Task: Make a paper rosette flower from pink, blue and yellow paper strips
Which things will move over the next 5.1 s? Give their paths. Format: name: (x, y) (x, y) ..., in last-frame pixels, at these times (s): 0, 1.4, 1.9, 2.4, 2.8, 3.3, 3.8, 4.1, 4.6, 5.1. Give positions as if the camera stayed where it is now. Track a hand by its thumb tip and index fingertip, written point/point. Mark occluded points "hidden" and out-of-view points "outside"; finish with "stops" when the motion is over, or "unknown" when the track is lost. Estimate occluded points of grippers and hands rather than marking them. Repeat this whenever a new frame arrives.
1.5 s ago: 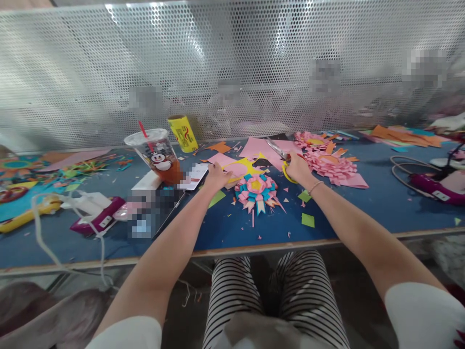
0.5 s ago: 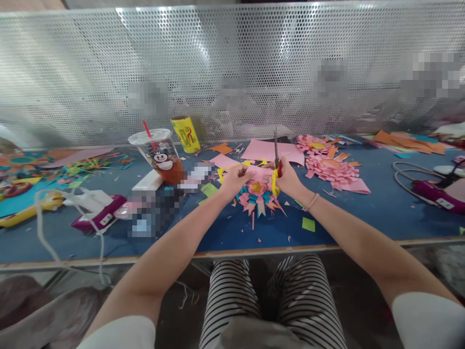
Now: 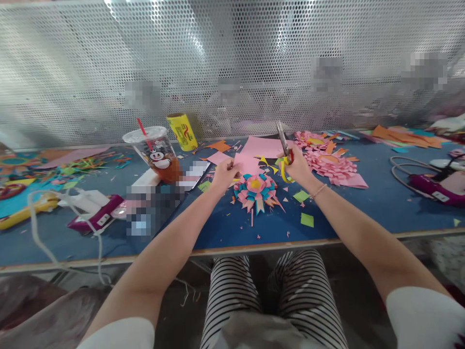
yellow-handled scissors: (286, 155) (314, 142) (309, 144) (308, 144) (304, 146) (308, 141) (319, 148) (322, 145) (312, 145) (288, 154)
long pink paper sheet: (263, 147) (263, 147) (263, 147) (263, 147) (263, 144) (274, 114) (297, 124) (296, 129) (274, 112) (251, 136)
yellow paper with cut-outs: (264, 164) (264, 164) (264, 164) (264, 164) (264, 164) (264, 164) (264, 164) (279, 160) (292, 164) (282, 166)
left hand: (243, 165)/(239, 168) (229, 156)/(229, 158) (234, 147)/(231, 141) unknown
right hand: (281, 164)/(283, 156) (311, 151)/(314, 145) (308, 153)/(310, 146) (305, 153)/(309, 146) (295, 151)/(303, 145) (297, 145)/(307, 141) (312, 144)/(317, 141) (317, 142)/(322, 138) (299, 144)/(305, 142) (278, 159)/(283, 152)

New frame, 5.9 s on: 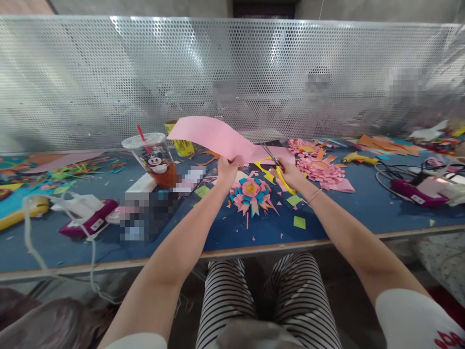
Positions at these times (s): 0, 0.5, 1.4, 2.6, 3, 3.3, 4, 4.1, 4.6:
long pink paper sheet: (219, 136) (221, 135) (225, 135) (239, 146) (243, 149) stops
left hand: (241, 156)/(239, 156) (246, 157)/(243, 155) (248, 159)/(247, 157) (250, 160)/(247, 157) (253, 163)/(249, 159) (255, 163)/(250, 157) (250, 156)/(249, 154) (250, 156)/(249, 155) (253, 158)/(252, 159)
right hand: (270, 170)/(272, 164) (267, 173)/(270, 167) (268, 172)/(270, 167) (269, 171)/(274, 174) stops

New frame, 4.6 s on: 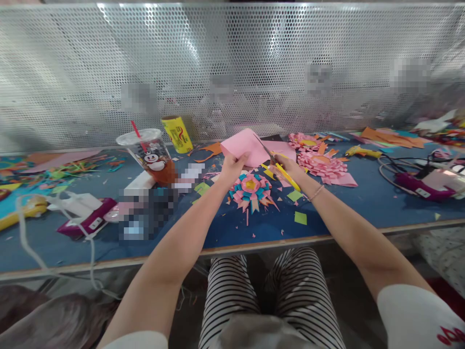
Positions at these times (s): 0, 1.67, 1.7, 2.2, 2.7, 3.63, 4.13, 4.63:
long pink paper sheet: (245, 144) (249, 147) (249, 147) (251, 147) (249, 146) (232, 127) (229, 123) (233, 124)
left hand: (252, 153)/(251, 154) (257, 159)/(256, 157) (257, 159)/(257, 157) (259, 162)/(258, 163) (259, 160)/(257, 164) (246, 149)/(246, 153) (246, 149)/(247, 151) (250, 151)/(251, 151)

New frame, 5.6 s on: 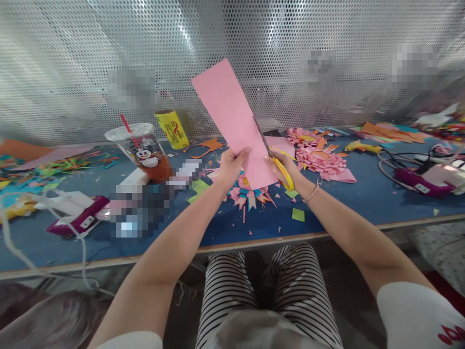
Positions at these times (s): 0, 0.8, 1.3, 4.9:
long pink paper sheet: (235, 122) (243, 124) hidden (264, 166)

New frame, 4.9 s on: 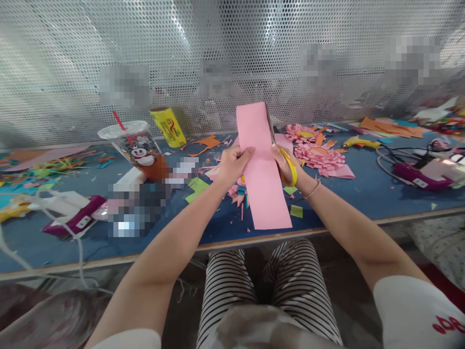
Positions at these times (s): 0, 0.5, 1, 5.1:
yellow-handled scissors: hidden (280, 147) hidden (293, 148)
long pink paper sheet: (261, 163) (264, 167) (264, 176) (199, 155)
left hand: (254, 149)/(245, 162) (259, 153)/(248, 165) (263, 158)/(254, 169) (328, 289)/(357, 288)

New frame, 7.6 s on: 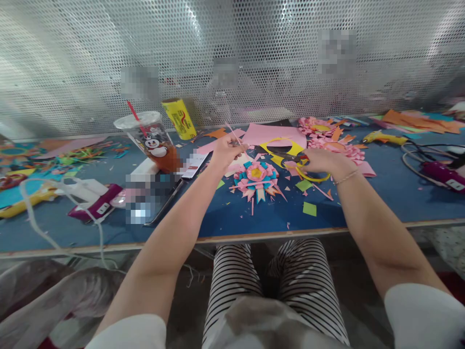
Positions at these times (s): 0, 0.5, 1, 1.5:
yellow-handled scissors: (302, 166) (317, 167) stops
thin pink paper strip: (234, 136) (261, 158) (261, 157) (266, 153)
left hand: (250, 147)/(242, 145) (271, 159)/(264, 157) (262, 151)/(260, 151) (262, 165)/(267, 153)
right hand: (300, 167)/(303, 160) (268, 165)/(260, 166) (267, 167)/(265, 167) (269, 157)/(269, 156)

